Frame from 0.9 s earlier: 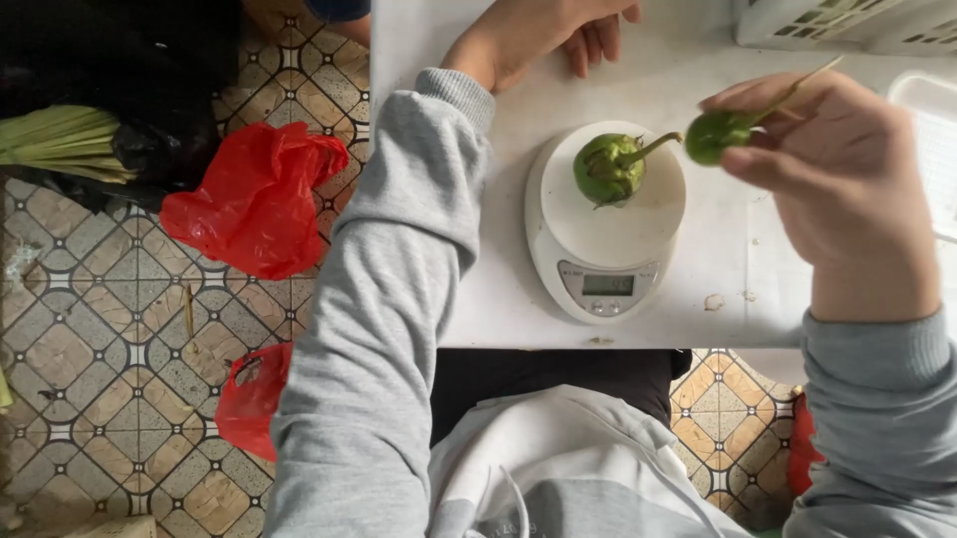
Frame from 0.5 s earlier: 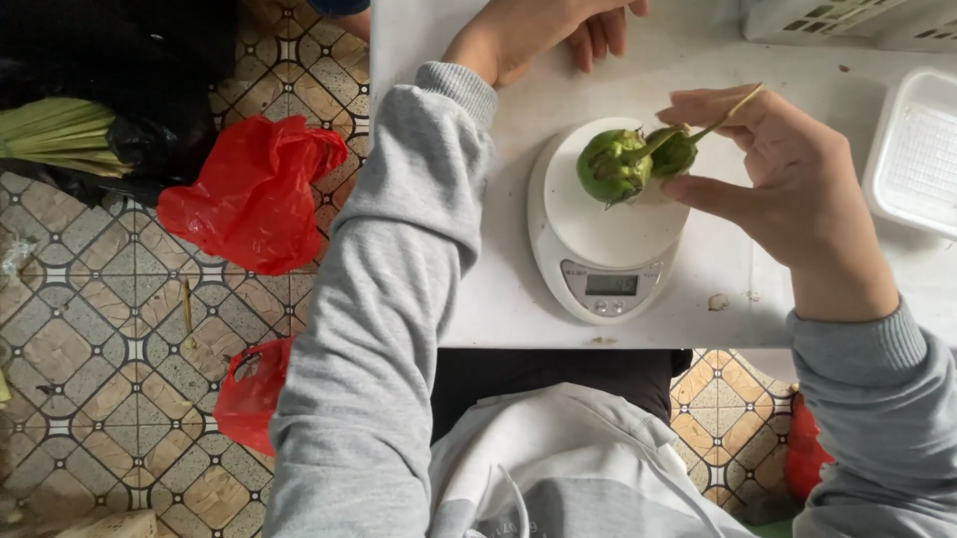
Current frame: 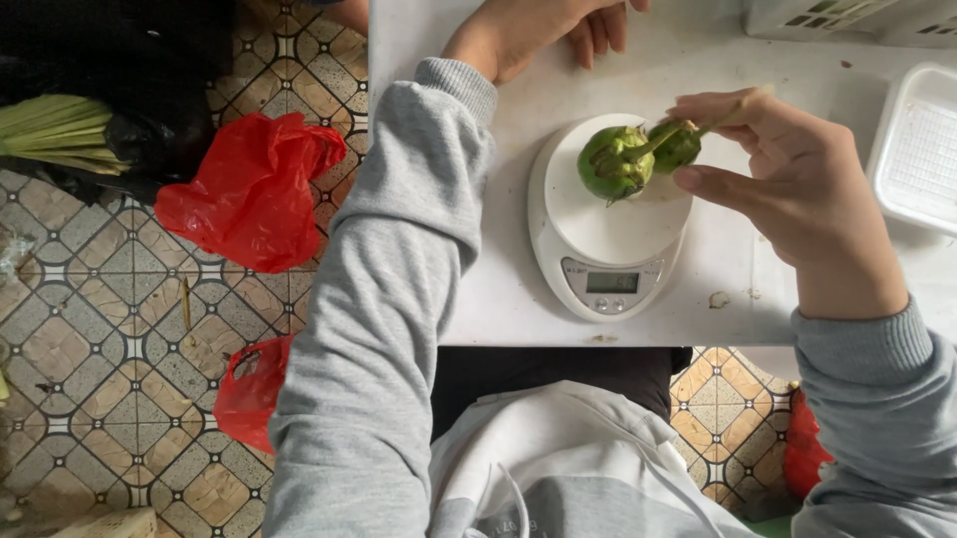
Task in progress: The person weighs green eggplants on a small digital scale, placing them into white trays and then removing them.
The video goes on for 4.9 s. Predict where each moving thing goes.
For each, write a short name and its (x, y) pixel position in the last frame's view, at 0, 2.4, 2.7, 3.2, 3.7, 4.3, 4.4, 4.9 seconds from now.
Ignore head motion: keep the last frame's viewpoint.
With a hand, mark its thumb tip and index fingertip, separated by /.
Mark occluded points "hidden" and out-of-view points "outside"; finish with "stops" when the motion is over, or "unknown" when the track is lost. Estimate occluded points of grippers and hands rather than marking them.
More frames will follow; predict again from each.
small green eggplant with long thin stem: (674, 145) (678, 149) (678, 149) (678, 149) (678, 149) (678, 149) (678, 149) (722, 98)
dark green eggplant with short hooked stem: hidden hidden (688, 240) (644, 220) (643, 212) stops
left hand: outside/(642, 18) outside outside stops
right hand: (678, 179)/(681, 117) (853, 262)/(918, 177) (677, 279)/(716, 228) (627, 251)/(683, 215) (628, 239)/(685, 191) (772, 118)/(804, 39) (767, 119)/(784, 29) (723, 143)/(740, 80)

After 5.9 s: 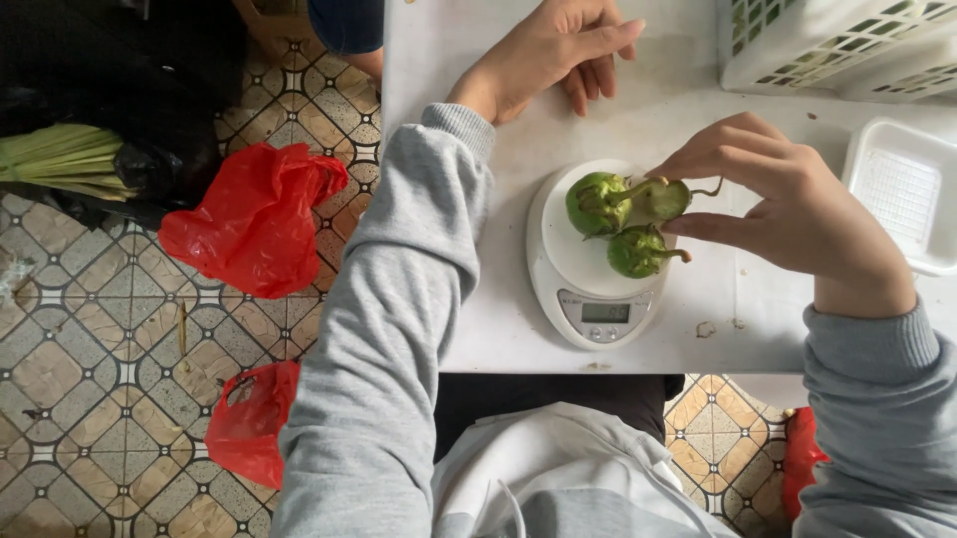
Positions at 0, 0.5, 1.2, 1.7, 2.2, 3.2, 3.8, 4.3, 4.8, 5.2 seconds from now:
green eggplant with thick curved stem: (598, 205) hidden hidden hidden (611, 252) (612, 260) (613, 261) (608, 249) (630, 222) (616, 215)
small green eggplant with long thin stem: (664, 199) (817, 159) (853, 187) stops
dark green eggplant with short hooked stem: (637, 251) hidden hidden hidden (714, 223) (723, 225) (725, 227) (718, 215) (709, 207) (678, 199)
white foam tray: (905, 194) (905, 194) (915, 200) (925, 202) (940, 207) (632, 249) (635, 251) (637, 243) stops
left hand: (643, 28)/(623, 66) (702, 312)/(754, 213) (699, 204)/(676, 211) (720, 147)/(711, 191) (743, 123)/(717, 162) (807, 145)/(709, 153) (799, 130)/(705, 156) (805, 154)/(704, 141) (764, 152)/(719, 152) (724, 167)/(676, 161)
right hand: (675, 223)/(664, 174) (744, 167)/(774, 128) outside unknown

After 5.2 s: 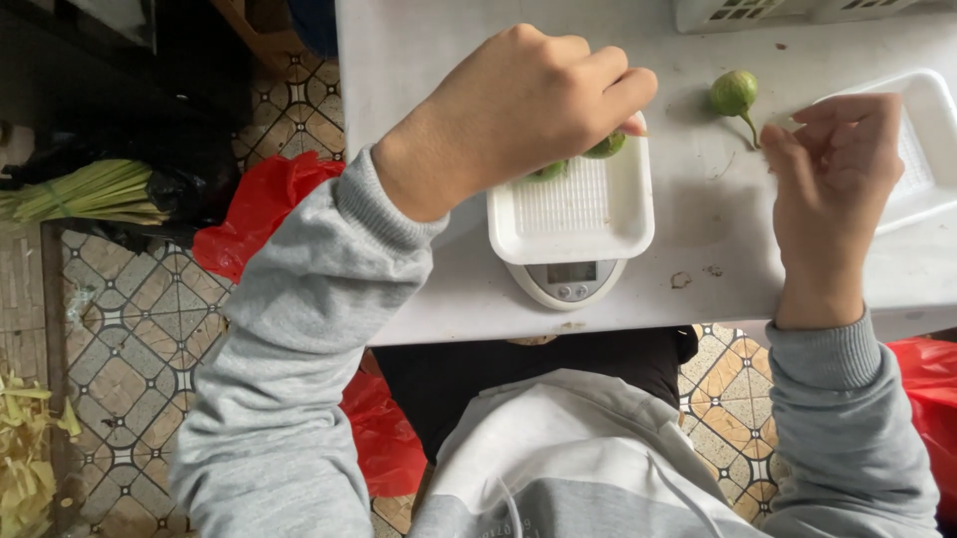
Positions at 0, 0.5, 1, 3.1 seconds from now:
green eggplant with thick curved stem: (546, 167) (541, 157) (536, 147) (536, 147)
small green eggplant with long thin stem: (733, 93) (718, 99) (662, 153) (591, 179)
white foam tray: (570, 193) (570, 193) (570, 193) (559, 172)
white foam tray: (912, 152) (889, 170) (882, 160) (882, 160)
left hand: (645, 104)/(594, 104) (629, 130)/(574, 108) (630, 127)/(562, 89) (545, 275)/(494, 107)
right hand: (768, 128)/(806, 123) (689, 148)/(722, 77) (672, 170)/(695, 116) (685, 193)/(699, 106)

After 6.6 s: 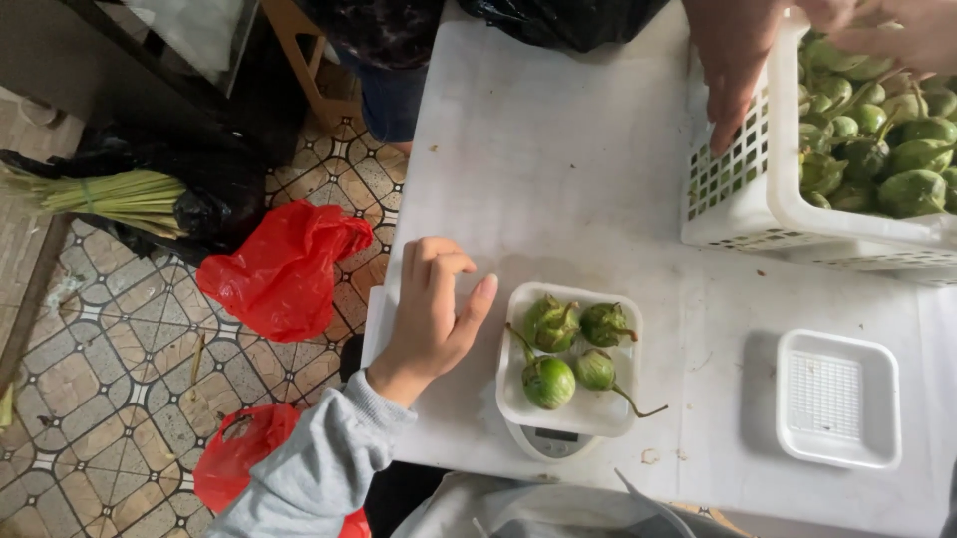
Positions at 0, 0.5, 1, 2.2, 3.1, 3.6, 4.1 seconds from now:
large green eggplant with long stem: hidden hidden (687, 318) (592, 350) (599, 353) stops
round green eggplant with short stem: hidden hidden (703, 406) (630, 408) (593, 418) stops
left hand: (486, 283)/(470, 274) (487, 289)/(460, 287) (486, 288)/(465, 285) stops

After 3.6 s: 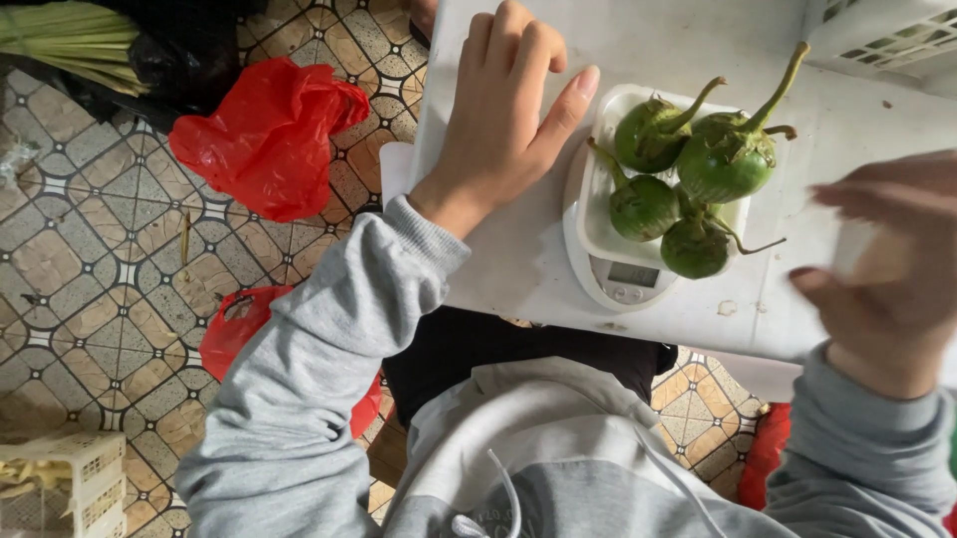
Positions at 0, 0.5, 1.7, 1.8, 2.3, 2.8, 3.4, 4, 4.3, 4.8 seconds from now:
left hand: (587, 75)/(553, 81) (596, 69)/(559, 79) outside outside outside outside outside outside outside outside
right hand: (796, 263)/(840, 189) (946, 109)/(907, 122) (905, 138)/(866, 153) (903, 147)/(861, 156) (908, 157)/(863, 160) (911, 157)/(864, 159) (902, 164)/(864, 160) stops

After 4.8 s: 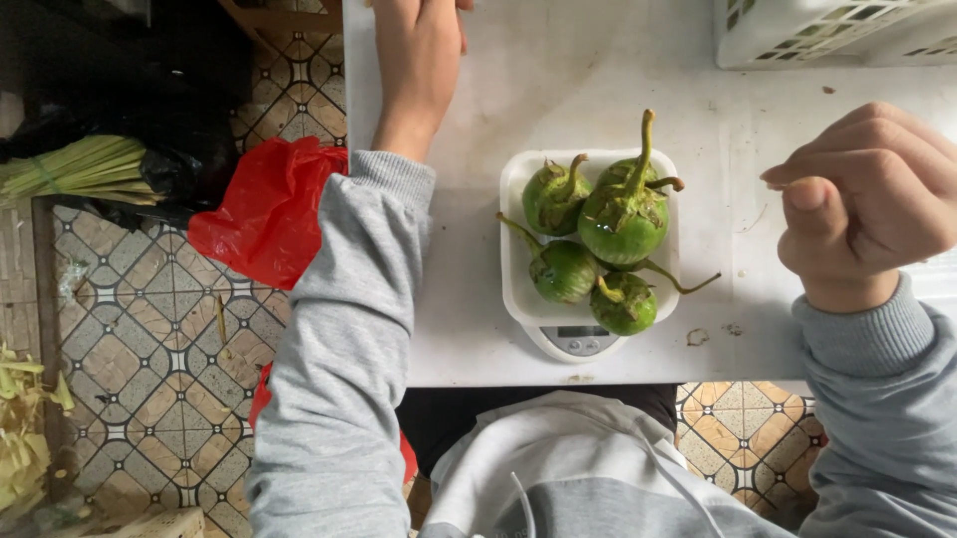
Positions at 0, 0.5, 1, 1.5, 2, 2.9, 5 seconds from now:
left hand: outside/(452, 11) outside/(453, 10) outside/(462, 17) outside/(462, 19) outside/(464, 16) outside/(464, 16) outside

